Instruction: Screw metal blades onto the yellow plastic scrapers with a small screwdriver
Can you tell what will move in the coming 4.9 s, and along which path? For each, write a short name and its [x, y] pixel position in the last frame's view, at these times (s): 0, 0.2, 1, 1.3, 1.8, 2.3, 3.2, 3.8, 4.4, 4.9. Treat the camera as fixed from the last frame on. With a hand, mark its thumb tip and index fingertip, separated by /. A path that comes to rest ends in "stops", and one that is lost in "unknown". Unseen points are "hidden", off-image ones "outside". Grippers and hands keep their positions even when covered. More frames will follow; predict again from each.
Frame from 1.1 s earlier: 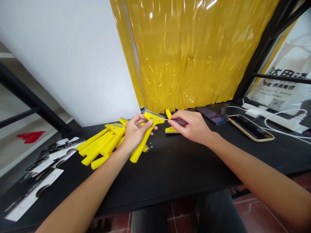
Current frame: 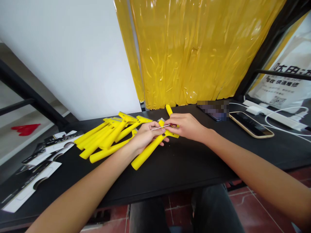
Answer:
yellow plastic scraper with metal blade: [155, 144] [155, 144] [153, 143] [154, 144] [154, 141] [150, 137] stops
small screwdriver: [168, 126] [168, 126] [163, 127] [162, 127] [167, 117] [173, 115] stops
left hand: [168, 130]/[162, 129] [169, 131]/[163, 130] [167, 131]/[162, 129] [168, 131]/[163, 129] [165, 129]/[162, 126] [159, 125]/[155, 124] [159, 125]/[154, 124] [159, 124]/[154, 122] stops
right hand: [167, 128]/[165, 127] [167, 128]/[165, 127] [166, 127]/[168, 127] [165, 126]/[168, 126] [167, 118]/[169, 121] [170, 115]/[173, 115] [170, 115]/[172, 116] [170, 116]/[171, 116] [170, 114]/[174, 115] [170, 114]/[174, 114]

